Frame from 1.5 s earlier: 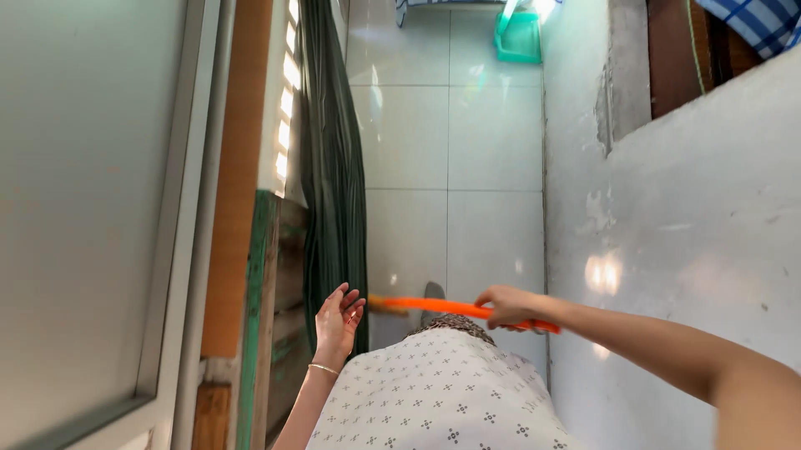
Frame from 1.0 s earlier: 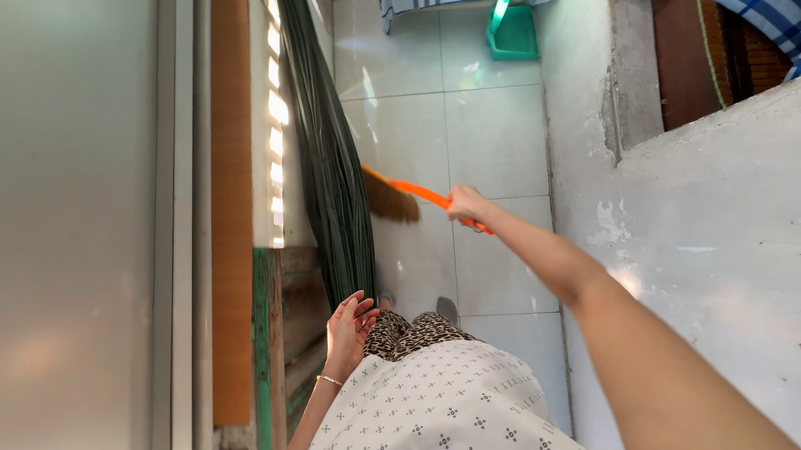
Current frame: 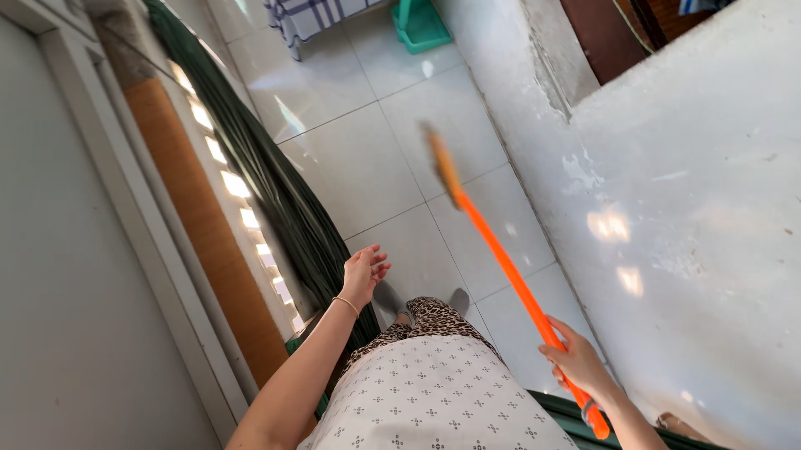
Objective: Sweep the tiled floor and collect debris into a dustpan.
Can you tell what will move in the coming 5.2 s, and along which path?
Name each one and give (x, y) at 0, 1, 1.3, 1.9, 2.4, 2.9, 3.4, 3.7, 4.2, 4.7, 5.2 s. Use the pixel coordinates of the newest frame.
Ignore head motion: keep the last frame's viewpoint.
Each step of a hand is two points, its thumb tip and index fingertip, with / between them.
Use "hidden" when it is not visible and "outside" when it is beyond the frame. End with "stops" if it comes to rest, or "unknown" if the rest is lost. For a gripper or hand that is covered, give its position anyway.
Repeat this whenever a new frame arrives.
orange-handled broom: (496, 247) (468, 190) (495, 196) (481, 104) (360, 46) (348, 72) (436, 120) (370, 126) (385, 129) (404, 182) (322, 37)
left hand: (370, 251)/(378, 247) (357, 257)/(365, 254) (348, 248)/(356, 246) (340, 178)/(350, 177) (327, 213)/(334, 210) (331, 215)/(338, 211) (333, 210)/(341, 206) (336, 214)/(344, 209) (340, 231)/(346, 226) (331, 219)/(338, 213) (321, 145)/(328, 142)
right hand: (539, 346)/(545, 318) (490, 261)/(492, 241) (489, 234)/(491, 229) (483, 166)/(486, 152) (369, 82)/(370, 81) (401, 90)/(384, 89) (455, 162)/(457, 157) (396, 153)/(397, 153) (428, 156)/(422, 143) (443, 167)/(420, 171) (365, 39)/(345, 40)

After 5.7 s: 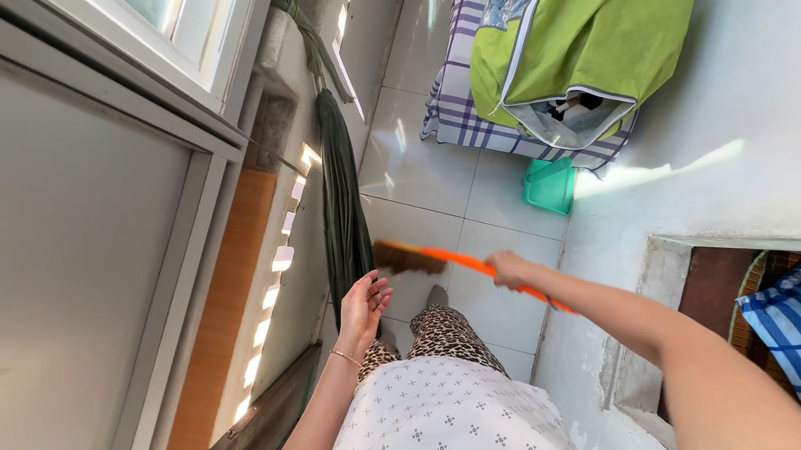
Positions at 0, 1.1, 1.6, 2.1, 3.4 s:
orange-handled broom: (461, 260) (420, 126) (452, 131) (430, 61) (464, 191)
left hand: (365, 280)/(374, 274) (340, 180)/(351, 181) (366, 131)/(375, 133) (363, 118)/(373, 120) (390, 121)/(397, 125)
right hand: (500, 280)/(483, 265) (449, 151)/(442, 143) (492, 154)/(480, 139) (446, 92)/(442, 80) (469, 282)/(484, 255)

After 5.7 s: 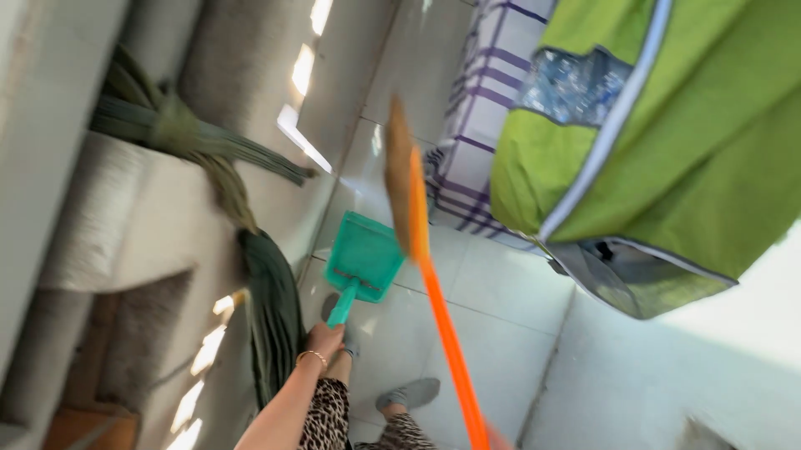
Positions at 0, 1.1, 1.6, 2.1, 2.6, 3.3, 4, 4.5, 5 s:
orange-handled broom: (433, 290) (427, 196) (421, 260) (412, 283) (424, 303) (404, 353) (424, 370) (448, 306) (484, 207)
green plastic dustpan: (363, 262) (342, 213) (339, 223) (335, 272) (333, 296) (325, 324) (330, 315) (387, 250) (505, 84)
left hand: (343, 323)/(339, 335) (342, 258)/(334, 266) (342, 258)/(335, 266) (334, 304)/(311, 289) (327, 338)/(305, 327) (319, 368)/(305, 367) (323, 365)/(322, 376) (350, 334)/(348, 341) (352, 250)/(361, 259)
right hand: (474, 410)/(483, 376) (437, 254)/(447, 224) (466, 335)/(468, 303) (444, 335)/(441, 302) (441, 364)/(450, 333) (430, 418)/(433, 379) outside/(465, 435) unknown

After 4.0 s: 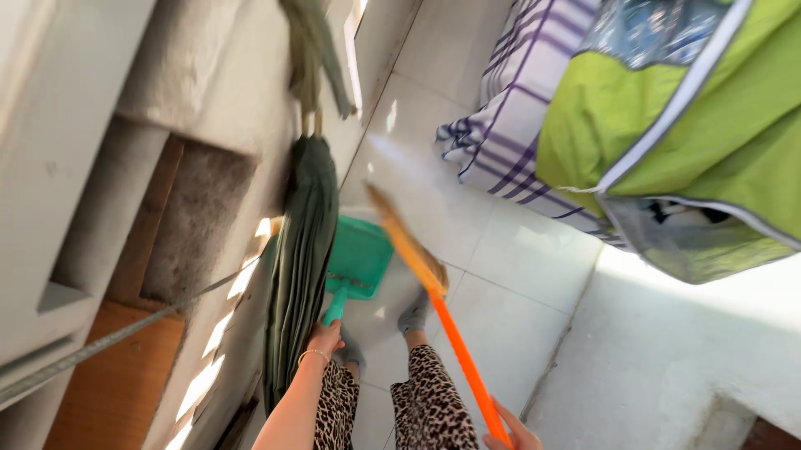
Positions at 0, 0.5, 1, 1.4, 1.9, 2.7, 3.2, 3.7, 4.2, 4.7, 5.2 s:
orange-handled broom: (448, 325) (487, 254) (552, 137) outside outside outside outside outside outside outside outside
green plastic dustpan: (355, 262) (427, 178) outside outside outside outside outside outside outside outside outside
left hand: (341, 317)/(339, 328) (389, 271)/(384, 280) (435, 144)/(435, 163) outside outside outside outside outside outside outside outside

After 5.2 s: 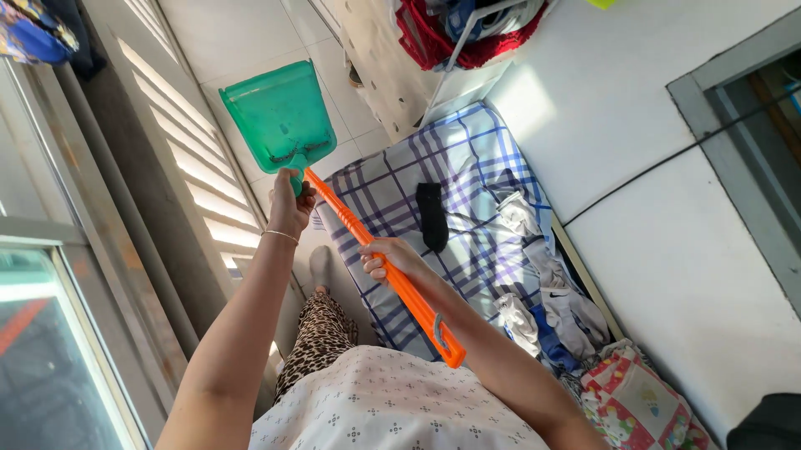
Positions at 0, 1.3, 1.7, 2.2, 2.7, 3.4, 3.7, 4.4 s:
orange-handled broom: (357, 229) (300, 78) outside outside outside outside outside outside
green plastic dustpan: (280, 122) outside outside outside outside outside outside outside
left hand: (294, 171)/(299, 179) (222, 25)/(228, 40) outside outside outside outside outside outside
right hand: (361, 246)/(368, 250) (291, 80)/(293, 84) outside outside outside outside outside outside

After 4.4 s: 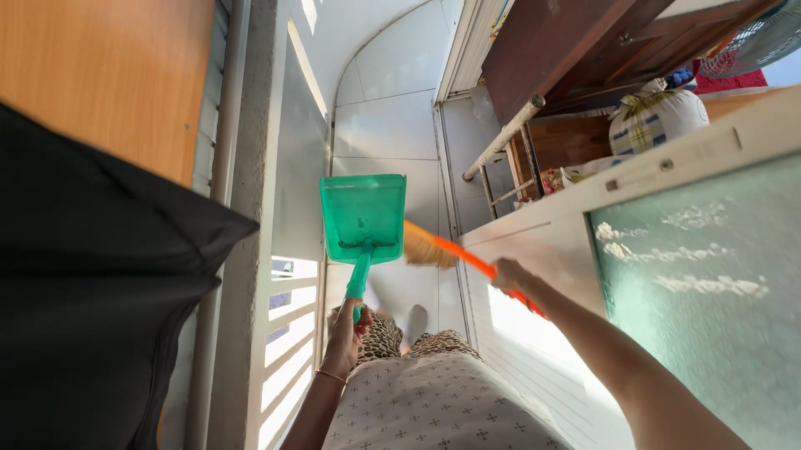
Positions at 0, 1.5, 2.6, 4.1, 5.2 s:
orange-handled broom: (466, 256) (417, 54) outside outside outside
green plastic dustpan: (363, 225) outside outside outside outside
left hand: (358, 299)/(361, 306) (355, 16)/(353, 28) outside outside outside
right hand: (496, 283)/(487, 273) (443, 78)/(440, 69) (418, 11)/(421, 12) outside outside

